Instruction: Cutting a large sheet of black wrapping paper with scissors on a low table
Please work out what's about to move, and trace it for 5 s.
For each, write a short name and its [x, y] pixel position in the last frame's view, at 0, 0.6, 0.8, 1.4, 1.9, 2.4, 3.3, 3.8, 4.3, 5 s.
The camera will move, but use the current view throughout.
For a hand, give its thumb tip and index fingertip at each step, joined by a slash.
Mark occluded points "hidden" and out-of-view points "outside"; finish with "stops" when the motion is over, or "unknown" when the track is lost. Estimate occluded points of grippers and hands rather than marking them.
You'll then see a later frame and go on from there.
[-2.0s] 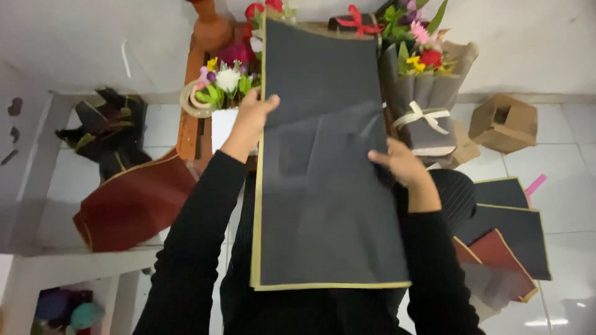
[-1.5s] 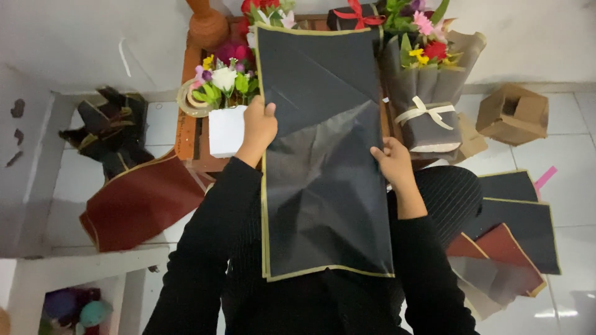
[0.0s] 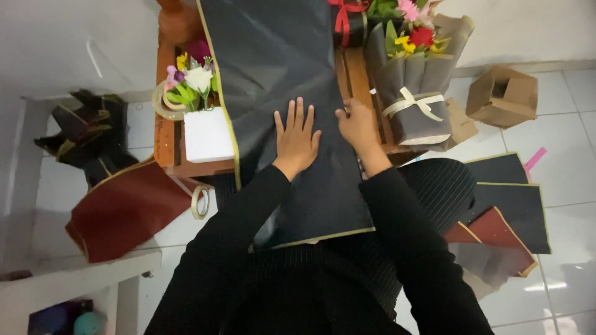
black wrapping paper with gold border: [284, 112] [288, 112] [285, 103] [287, 92] [282, 86] [284, 94] [287, 97] [292, 94] [297, 102] [309, 110]
black-handled scissors: hidden [361, 121] [363, 122] [375, 114] [336, 118] [337, 114] [404, 196] [404, 189] [406, 189] [393, 187]
left hand: [320, 130]/[311, 108] [320, 126]/[312, 103] [319, 119]/[310, 96] [315, 108]/[306, 84] [309, 104]/[298, 78] [333, 202]/[347, 163] [346, 171]/[351, 143] [348, 174]/[355, 143] [348, 176]/[356, 145] [353, 176]/[369, 150]
right hand: [337, 111]/[344, 104] [370, 141]/[372, 132] [367, 138]/[376, 130] [372, 129]/[384, 123] [338, 136]/[342, 114] [337, 132]/[344, 112] [400, 220]/[417, 200] [402, 210]/[416, 192] [403, 211]/[417, 192] [388, 206]/[402, 189]

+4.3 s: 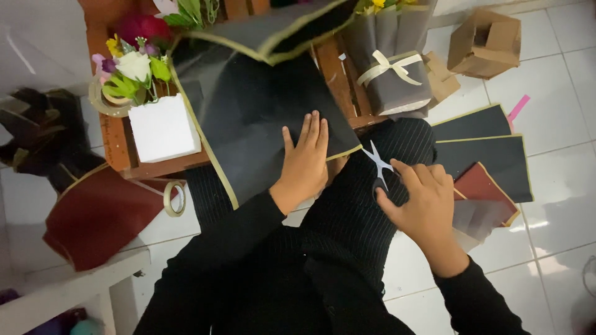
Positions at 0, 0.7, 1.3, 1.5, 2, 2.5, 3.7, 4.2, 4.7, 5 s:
black wrapping paper with gold border: [253, 79] [268, 87] [272, 91] [271, 92] [271, 92] [270, 92] [271, 92] [276, 97] [279, 107] [276, 93]
black-handled scissors: [381, 165] [368, 163] [374, 166] [375, 167] [371, 167] [370, 167] [374, 169] [373, 171] stops
left hand: [321, 156]/[325, 121] [326, 155]/[339, 125] [332, 163]/[346, 138] [333, 161]/[347, 141] [329, 163]/[346, 141] [329, 161]/[348, 140] [335, 162]/[347, 141] [338, 170]/[349, 149] [361, 192]/[361, 151] [322, 131]/[326, 96]
right hand: [380, 187]/[394, 167] [364, 184]/[378, 164] [373, 186]/[386, 166] [376, 188]/[388, 168] [371, 188]/[384, 169] [372, 188]/[384, 171] [375, 186]/[385, 171] [373, 192]/[384, 173] stops

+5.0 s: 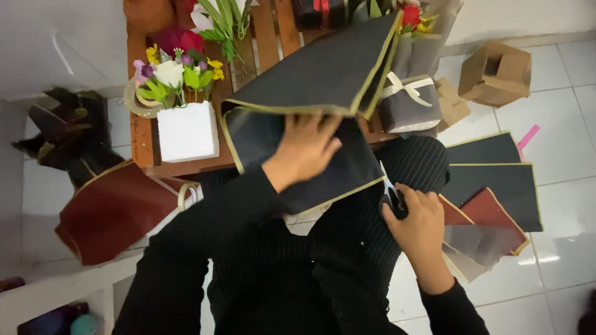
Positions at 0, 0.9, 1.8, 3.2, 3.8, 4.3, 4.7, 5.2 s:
black wrapping paper with gold border: [298, 102] [275, 76] [278, 91] stops
black-handled scissors: [388, 184] [386, 184] [387, 181] [389, 177] [391, 175] [390, 173] stops
left hand: [338, 141]/[344, 108] [312, 99]/[299, 72] [336, 132]/[329, 104] stops
right hand: [386, 205]/[397, 188] [385, 206]/[396, 188] [385, 204]/[403, 189] [390, 197]/[406, 180] [393, 195]/[408, 179] [394, 194]/[407, 176] stops

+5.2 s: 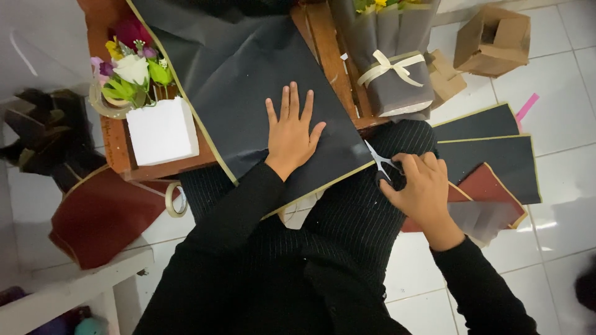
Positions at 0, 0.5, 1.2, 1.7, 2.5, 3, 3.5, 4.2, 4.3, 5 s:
black-handled scissors: [378, 159] [378, 160] [377, 161] [366, 172] [367, 171] [365, 169] stops
right hand: [384, 179]/[396, 163] [383, 181]/[396, 164] [382, 180]/[393, 162] [367, 192]/[381, 175] [370, 190]/[382, 175] [368, 190]/[381, 171] stops

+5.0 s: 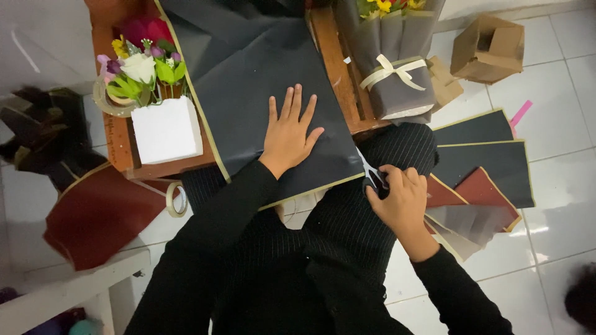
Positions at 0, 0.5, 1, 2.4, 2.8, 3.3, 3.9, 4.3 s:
black-handled scissors: [367, 167] [365, 164] [367, 163] [363, 157] [364, 157] [364, 155] [358, 165] [354, 162]
right hand: [371, 188]/[383, 171] [366, 185]/[380, 165] [368, 184]/[384, 166] [364, 178]/[378, 158] [364, 180]/[379, 160] [365, 176]/[381, 157] [359, 188]/[374, 167] [351, 183]/[367, 167]

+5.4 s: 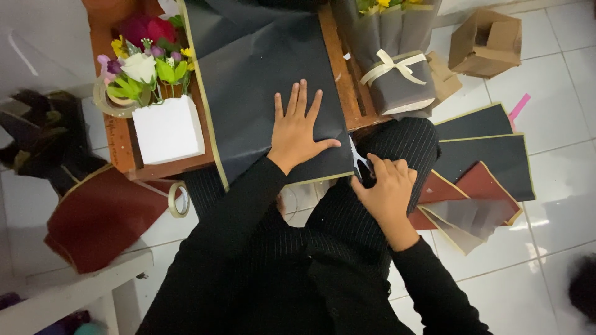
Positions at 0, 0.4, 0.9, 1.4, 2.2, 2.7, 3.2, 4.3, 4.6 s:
black-handled scissors: [357, 157] [357, 155] [358, 151] [356, 146] [355, 143] [354, 140] [353, 137] [352, 133] [351, 131]
left hand: [342, 145]/[320, 91] [343, 148]/[321, 91] [342, 147]/[321, 91] [340, 138]/[321, 91] [338, 133]/[321, 91] stops
right hand: [354, 176]/[368, 157] [358, 174]/[371, 156] [359, 170]/[371, 149] [358, 165]/[369, 145] [357, 161]/[369, 142] [354, 158]/[367, 139] [352, 156]/[366, 137] [351, 151]/[366, 133] [351, 150]/[365, 131]

